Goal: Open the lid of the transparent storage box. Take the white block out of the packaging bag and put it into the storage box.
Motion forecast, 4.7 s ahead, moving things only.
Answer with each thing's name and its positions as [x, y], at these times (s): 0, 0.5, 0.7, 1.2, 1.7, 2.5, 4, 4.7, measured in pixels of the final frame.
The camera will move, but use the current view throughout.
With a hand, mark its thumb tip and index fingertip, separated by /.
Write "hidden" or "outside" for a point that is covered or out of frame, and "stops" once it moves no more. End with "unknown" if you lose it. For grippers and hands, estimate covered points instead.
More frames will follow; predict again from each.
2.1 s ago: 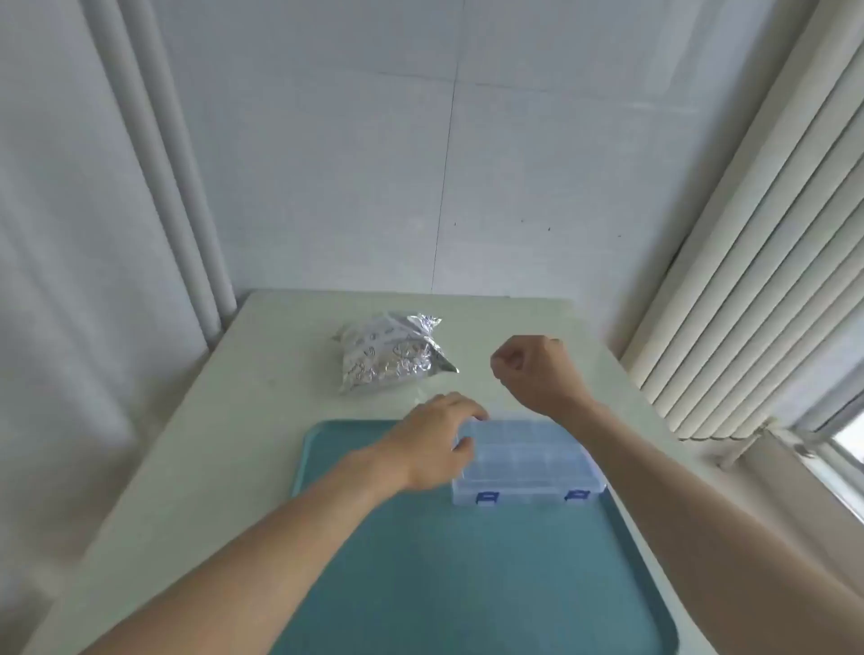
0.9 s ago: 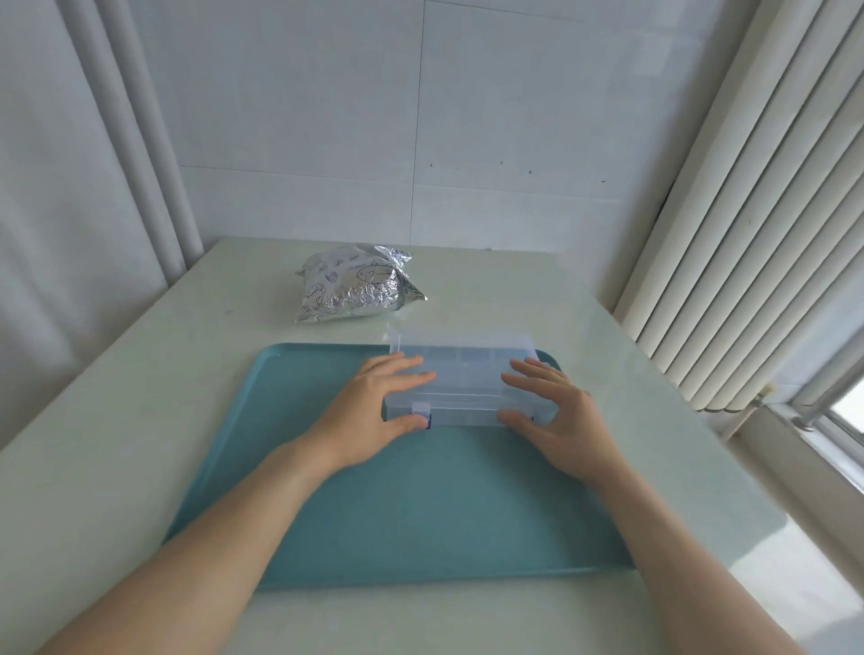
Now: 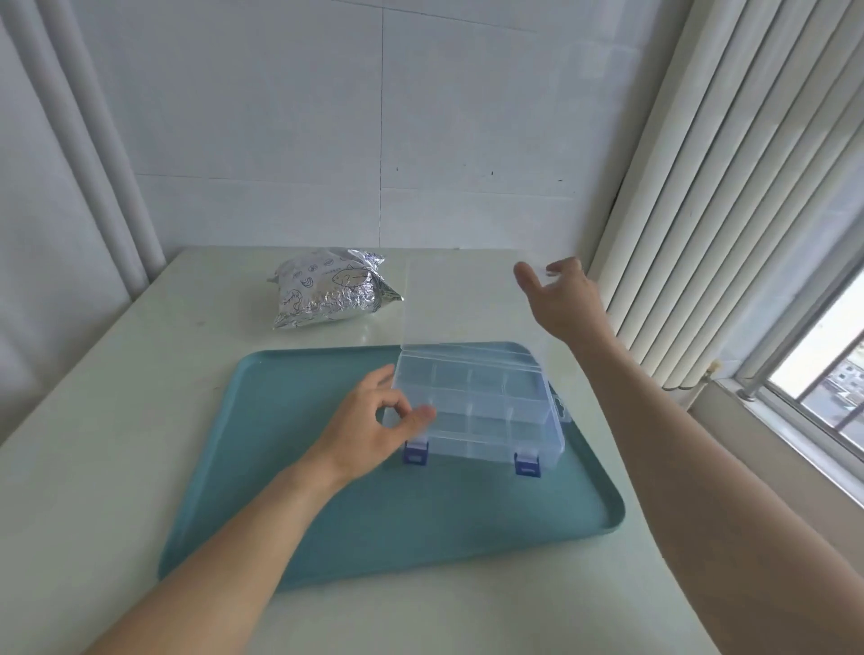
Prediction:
transparent compartment storage box: [478, 405] [490, 421] [501, 430] [460, 421] stops
silver foil packaging bag: [331, 288] [331, 288] [331, 288] [331, 288] [329, 294] [323, 306] [307, 316] [312, 336]
left hand: [437, 413]/[412, 430] [427, 414]/[409, 375] [422, 413]/[413, 380] [338, 382]/[344, 383] [307, 348]/[315, 348] [297, 272]/[289, 270] [245, 257]/[245, 260] [305, 310]/[290, 256]
right hand: [519, 265]/[548, 270] [471, 382]/[488, 353] [472, 404]/[479, 365] [393, 293]/[399, 291] [352, 290]/[364, 285] [376, 293]/[386, 275] [378, 293]/[377, 296] [357, 288]/[378, 275]

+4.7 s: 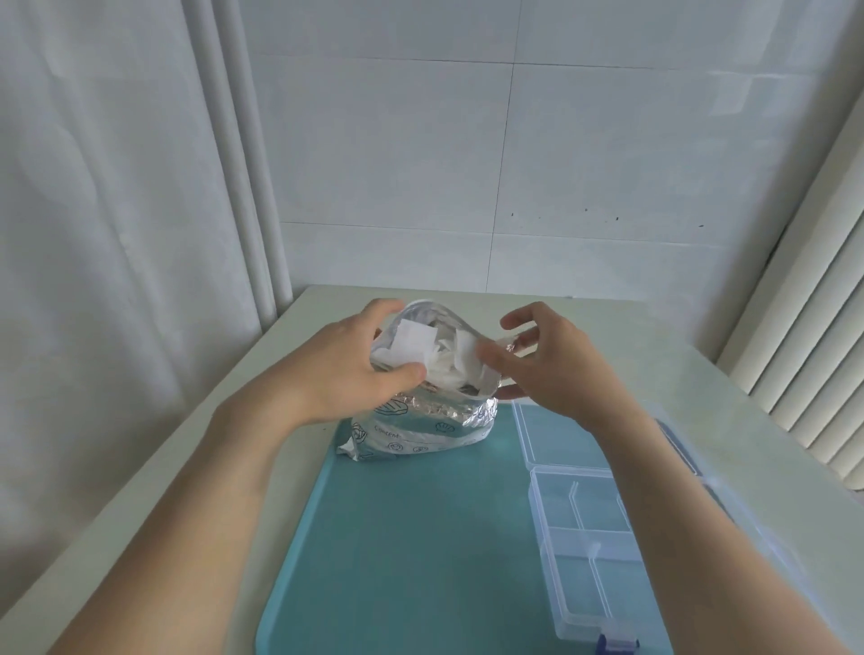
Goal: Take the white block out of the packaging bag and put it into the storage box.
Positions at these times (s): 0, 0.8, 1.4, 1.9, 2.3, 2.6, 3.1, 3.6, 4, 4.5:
silver foil packaging bag: [425, 392] [450, 417] [460, 418] [453, 418] [424, 422] [419, 422] [437, 438] [467, 447] stops
small white pad block: hidden hidden hidden [495, 374] [522, 389] [546, 398] [560, 363] [508, 356] [485, 320] [491, 328]
left hand: [426, 366]/[413, 307] [473, 392]/[482, 364] [507, 436]/[507, 376] [492, 404]/[485, 351] [507, 431]/[489, 393] [535, 456]/[516, 380] [559, 403]/[534, 365] [487, 365]/[498, 351] [462, 325]/[467, 311] [481, 330]/[493, 325]
right hand: [479, 345]/[501, 331] [478, 402]/[426, 394] [473, 406]/[484, 394] [513, 355]/[501, 364] [538, 391]/[534, 377] [554, 393]/[549, 387] [566, 355]/[560, 344] [516, 328]/[515, 330] [503, 315]/[511, 324] [494, 319]/[497, 334]

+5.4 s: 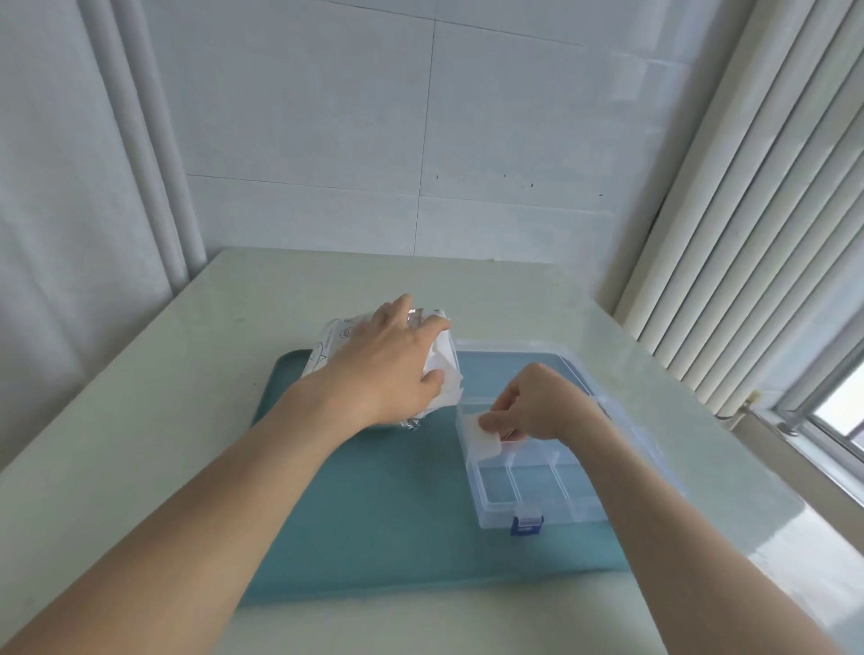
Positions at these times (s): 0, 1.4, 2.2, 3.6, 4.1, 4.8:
silver foil packaging bag: [385, 362] [393, 268] [390, 327] [401, 330] [389, 326] [365, 327]
bunch of white pads: hidden hidden hidden [406, 329] [405, 336] [422, 335]
left hand: [440, 364]/[447, 314] [364, 260]/[375, 240] [388, 319]/[387, 299] [389, 307]/[378, 314] [380, 339]/[383, 357] [396, 352]/[414, 355]
right hand: [485, 422]/[497, 428] [378, 305]/[367, 284] [414, 313]/[412, 319] [402, 347]/[414, 347] [405, 344]/[411, 322] [427, 332]/[429, 333]

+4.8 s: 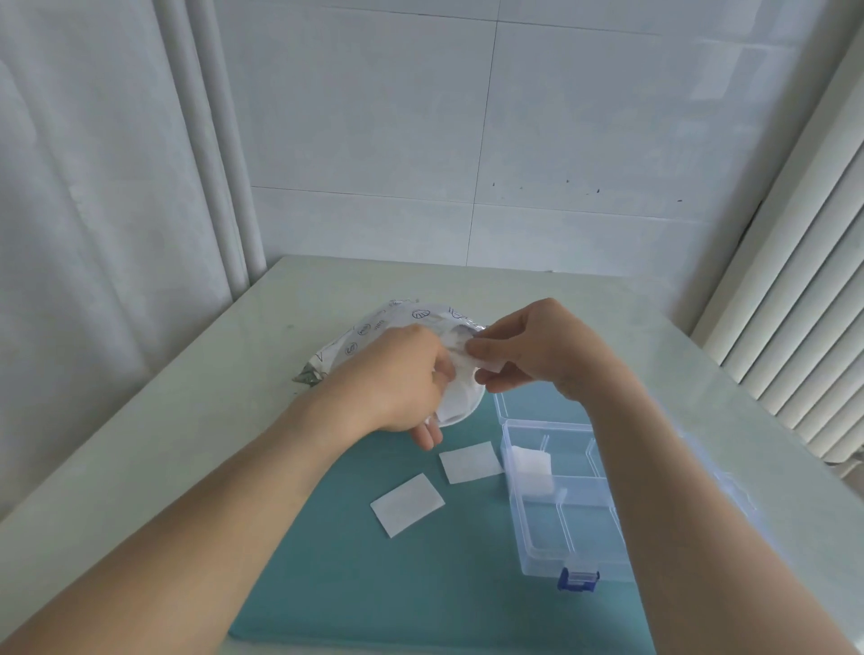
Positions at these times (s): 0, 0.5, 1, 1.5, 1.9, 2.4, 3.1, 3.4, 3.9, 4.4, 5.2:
bunch of white pads: [466, 354] [492, 357] [506, 358] [505, 363] [487, 354] [502, 339] [453, 310] [433, 304] [462, 313] [459, 307] [465, 313]
left hand: [436, 371]/[455, 375] [487, 355]/[474, 350] [509, 375]/[500, 320] [496, 343]/[506, 355] [491, 353]/[488, 332] [497, 344]/[503, 332] [420, 293]/[439, 307] [408, 284]/[414, 308] [442, 292]/[453, 309] [438, 286]/[447, 294] [449, 304]/[461, 302]
right hand: [471, 350]/[474, 351] [513, 372]/[509, 360] [497, 352]/[516, 348] [503, 366]/[502, 341] [563, 321]/[561, 302] [507, 315]/[523, 330] [478, 315]/[490, 311] [537, 259]/[550, 284] [463, 293]/[475, 299] [486, 299]/[487, 285] [499, 289]/[493, 293]

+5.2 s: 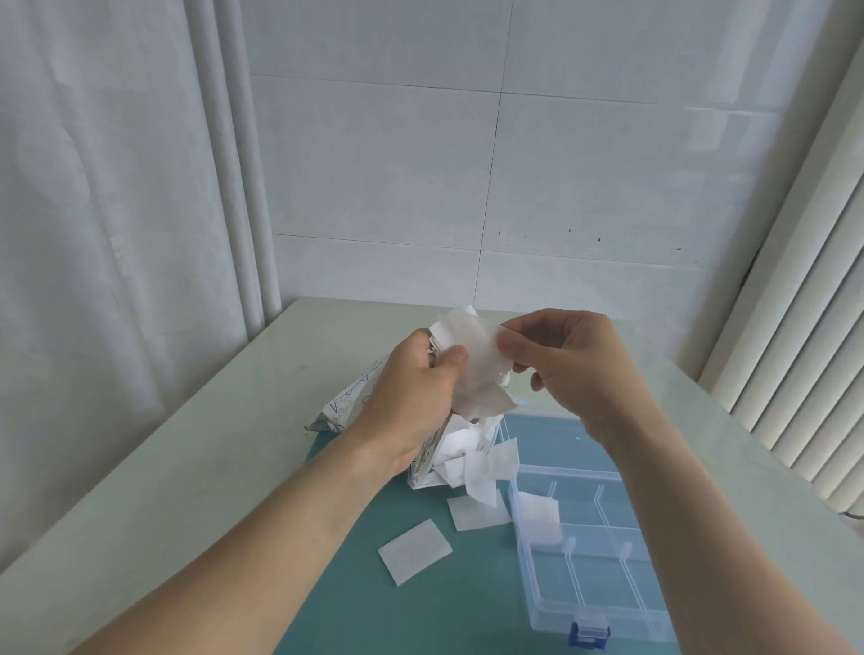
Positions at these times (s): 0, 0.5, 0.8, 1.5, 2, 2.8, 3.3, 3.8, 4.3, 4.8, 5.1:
bunch of white pads: [473, 359] [468, 363] [441, 363] [441, 349] [444, 336] [456, 362] [456, 379] [457, 388] [459, 382] [463, 385] [465, 409]
left hand: [457, 350]/[468, 348] [466, 340]/[481, 348] [437, 329]/[440, 339] [421, 308]/[431, 323] [426, 309]/[463, 323] [472, 340]/[494, 352] [486, 370]/[492, 371] [507, 398]/[513, 385] [501, 363]/[506, 359] [514, 412]/[534, 395] [507, 399]/[525, 430]
right hand: [505, 338]/[499, 341] [492, 348]/[493, 352] [519, 303]/[523, 309] [458, 361]/[470, 334] [494, 362]/[500, 359] [458, 358]/[501, 361] [445, 459]/[442, 310] [429, 444]/[428, 341] [443, 435]/[448, 356] [456, 470]/[442, 350] [477, 388]/[465, 376]

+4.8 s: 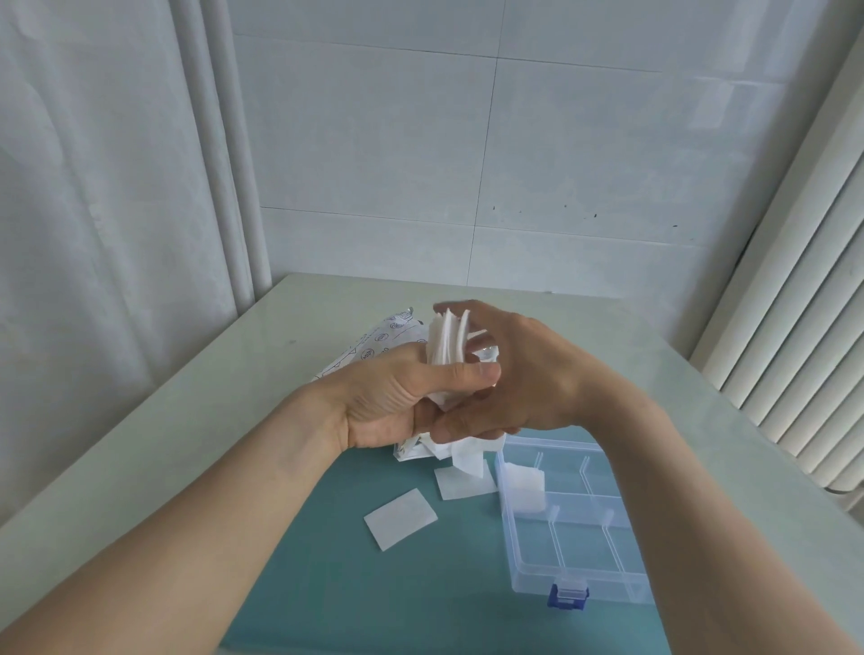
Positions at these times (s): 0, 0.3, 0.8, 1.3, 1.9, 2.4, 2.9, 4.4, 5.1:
bunch of white pads: [448, 354] [450, 377] [472, 348] [477, 317] [459, 349] [469, 312] [444, 349] [454, 369] [436, 355]
left hand: [498, 380]/[519, 363] [489, 364]/[510, 398] [459, 326]/[494, 366] [439, 326]/[455, 338] [450, 360]/[472, 351] [443, 331]/[437, 330] [470, 334]/[447, 333] [442, 330]/[476, 342] [456, 360]/[476, 329]
right hand: [440, 438]/[429, 319] [463, 357]/[451, 345] [492, 330]/[494, 319] [510, 304]/[511, 297] [482, 341]/[498, 331] [526, 306]/[530, 299] [471, 349]/[470, 316] [465, 353]/[471, 343] [415, 420]/[415, 309]

